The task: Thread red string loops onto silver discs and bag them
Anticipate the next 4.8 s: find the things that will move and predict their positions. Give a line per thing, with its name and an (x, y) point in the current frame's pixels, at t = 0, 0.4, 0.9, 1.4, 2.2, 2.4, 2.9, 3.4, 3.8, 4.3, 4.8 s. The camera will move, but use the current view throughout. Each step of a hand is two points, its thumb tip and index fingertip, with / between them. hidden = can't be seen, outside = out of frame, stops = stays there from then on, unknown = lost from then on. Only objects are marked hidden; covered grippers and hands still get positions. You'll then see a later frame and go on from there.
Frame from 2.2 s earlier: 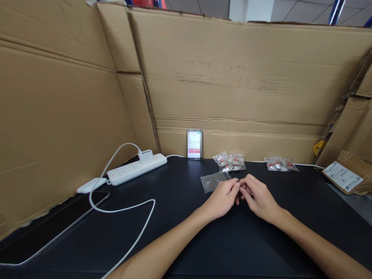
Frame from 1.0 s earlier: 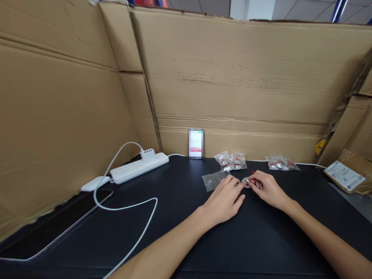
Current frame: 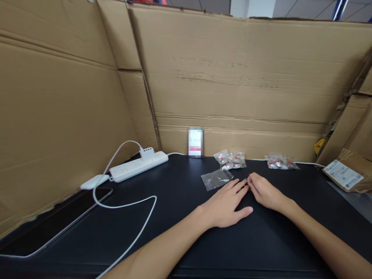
silver metal disc: hidden hidden hidden (237, 188) (235, 185) (235, 186) (236, 185) (235, 185) (235, 185) (234, 185) (233, 179)
red string loop: hidden hidden hidden (242, 199) (243, 199) (243, 199) (243, 199) (242, 199) (239, 197) (239, 197) (240, 187)
red string loop: (252, 180) (253, 178) (253, 175) (248, 194) (246, 193) (244, 194) hidden hidden hidden hidden (240, 196)
left hand: (252, 211)/(252, 186) (253, 211)/(253, 187) (253, 209)/(256, 190) (239, 189)/(239, 185) (237, 186)/(236, 188) (237, 186)/(236, 187) (237, 185)/(236, 186) (234, 184)/(236, 184) (235, 185)/(235, 181) (234, 184)/(236, 181) (232, 176)/(234, 177)
right hand: (250, 182)/(250, 187) (251, 182)/(251, 186) (255, 171)/(257, 175) (246, 199)/(246, 200) (249, 194)/(249, 196) (247, 194)/(247, 199) (244, 202)/(244, 201) (244, 202)/(242, 204) (243, 201)/(240, 201) (241, 200)/(243, 204) (243, 187)/(244, 191)

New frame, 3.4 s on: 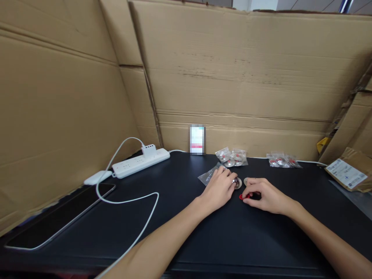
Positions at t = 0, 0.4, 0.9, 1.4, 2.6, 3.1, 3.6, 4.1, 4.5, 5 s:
silver metal disc: (237, 183) (236, 183) (235, 183) (234, 177) (243, 177) (245, 179) (241, 179) (245, 178) (243, 178) (234, 179)
red string loop: (243, 197) (240, 195) (240, 195) (242, 185) (245, 180) (251, 178) (242, 181) (239, 178) (243, 180) (233, 180)
left hand: (236, 182)/(237, 182) (236, 183)/(237, 178) (236, 182)/(237, 179) (234, 174)/(235, 174) (247, 178)/(247, 174) (247, 181)/(250, 177) (242, 182)/(240, 177) (239, 178)/(234, 176) (247, 181)/(245, 183) (234, 179)/(238, 176)
right hand: (245, 200)/(243, 201) (244, 199)/(241, 199) (243, 197)/(244, 201) (245, 184)/(245, 189) (249, 178)/(246, 179) (250, 178)/(247, 181) (245, 185)/(239, 183) (245, 186)/(244, 173) (244, 187)/(242, 180) (251, 180)/(250, 176)

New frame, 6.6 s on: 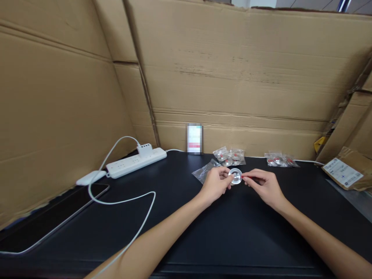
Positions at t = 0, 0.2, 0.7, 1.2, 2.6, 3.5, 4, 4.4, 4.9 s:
silver metal disc: hidden hidden hidden hidden (231, 179) (234, 175) (238, 175) (241, 172) (237, 175)
silver metal disc: (235, 176) (238, 177) (240, 179) (242, 180) (251, 174) (238, 175) (239, 175) (242, 173) (238, 175)
red string loop: (243, 177) (244, 177) (245, 179) (242, 179) (249, 175) (246, 168) (247, 169) (249, 166) (243, 175)
left hand: (236, 175)/(235, 178) (241, 179)/(239, 179) (246, 184)/(244, 183) (245, 182)/(243, 180) (231, 177)/(234, 170) (235, 172)/(241, 174) (239, 175)/(244, 171) (239, 171)/(244, 166) (237, 174)/(241, 169)
right hand: (245, 179)/(241, 177) (244, 179)/(241, 177) (246, 180)/(241, 181) (247, 181)/(241, 182) (250, 173)/(246, 175) (244, 179)/(236, 169) (244, 179)/(239, 167) (244, 178)/(240, 165) (247, 175)/(245, 168)

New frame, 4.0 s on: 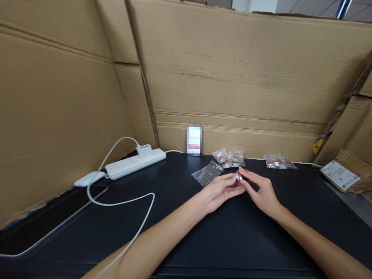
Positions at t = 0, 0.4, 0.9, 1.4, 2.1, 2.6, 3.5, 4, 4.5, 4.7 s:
silver metal disc: (238, 177) (240, 175) (236, 177) (237, 181) (238, 191) (235, 200) (232, 202) (231, 188) (237, 180) (239, 177)
silver metal disc: (239, 177) (241, 175) (237, 178) (239, 181) (240, 192) (236, 201) (232, 204) (231, 190) (237, 181) (239, 178)
red string loop: (246, 171) (248, 169) (241, 178) (241, 183) (241, 191) (239, 202) (236, 205) (235, 192) (240, 182) (242, 179)
left hand: (238, 177)/(243, 174) (239, 173)/(243, 168) (237, 176)/(240, 171) (240, 180)/(242, 174) (243, 187)/(245, 189) (241, 197)/(242, 200) (236, 198)/(239, 200) (234, 182)/(233, 189) (223, 160)/(219, 173) (209, 163)/(201, 166)
right hand: (243, 181)/(238, 169) (244, 180)/(240, 168) (246, 177)/(244, 170) (242, 181)/(244, 186) (245, 190)/(238, 183) (244, 202)/(232, 199) (240, 205)/(239, 202) (237, 190)/(237, 193) (242, 181)/(242, 185) (244, 178)/(244, 183)

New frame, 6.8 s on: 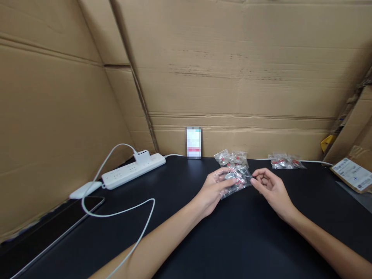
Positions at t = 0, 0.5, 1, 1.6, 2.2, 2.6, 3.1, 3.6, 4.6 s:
silver metal disc: (235, 180) (244, 193) (242, 198) (245, 202) (246, 205) (244, 208) (245, 208) (246, 215) (244, 210)
silver metal disc: (235, 181) (244, 194) (242, 198) (245, 202) (246, 205) (244, 208) (245, 209) (246, 216) (244, 210)
red string loop: (239, 181) (247, 194) (244, 197) (245, 198) (247, 202) (245, 204) (245, 205) (247, 212) (243, 203)
clear plastic zip bag: (235, 181) (245, 187) (242, 193) (244, 196) (245, 199) (243, 203) (244, 205) (245, 210) (243, 205)
left hand: (239, 180)/(236, 171) (242, 183)/(241, 173) (240, 179)/(240, 180) (237, 177)/(239, 183) (241, 184)/(242, 184) (241, 184)/(242, 183) (245, 190)/(245, 193) (246, 193)/(243, 204) (236, 192)/(230, 202)
right hand: (252, 180)/(252, 177) (251, 183)/(252, 187) (251, 181)/(254, 185) (255, 181)/(250, 184) (248, 186)/(248, 180) (247, 188)/(248, 189) (245, 191)/(246, 192) (245, 197)/(244, 202) (250, 191)/(247, 194)

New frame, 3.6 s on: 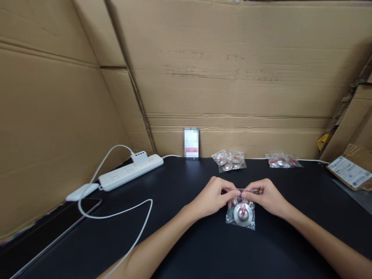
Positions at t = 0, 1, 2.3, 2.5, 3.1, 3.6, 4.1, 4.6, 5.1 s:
silver metal disc: (242, 215) (241, 209) (282, 160) (301, 160) (296, 160) hidden hidden hidden hidden
silver metal disc: (242, 215) (241, 210) (282, 160) (301, 160) (296, 160) hidden hidden hidden hidden
red string loop: (244, 211) (240, 203) (285, 158) (303, 159) (296, 158) hidden hidden hidden hidden
clear plastic zip bag: (241, 209) (239, 204) (282, 157) (302, 159) (296, 157) (293, 161) stops
clear bag of silver discs: (275, 160) (275, 160) (275, 160) (275, 160) (275, 160) (265, 158) stops
left hand: (242, 193)/(239, 204) (233, 192)/(228, 202) (233, 181)/(233, 181) (234, 181)/(234, 183) (233, 184)/(233, 183) (234, 185)/(234, 184) (233, 187)/(234, 185) (234, 183)/(234, 185) (234, 182)/(234, 185)
right hand: (242, 196)/(241, 201) (247, 191)/(244, 194) (284, 161)/(285, 161) (303, 160)/(306, 163) (299, 158)/(302, 159) (265, 160)/(271, 161) (267, 160)/(270, 159) (260, 161)/(260, 160) (242, 169)/(237, 166)

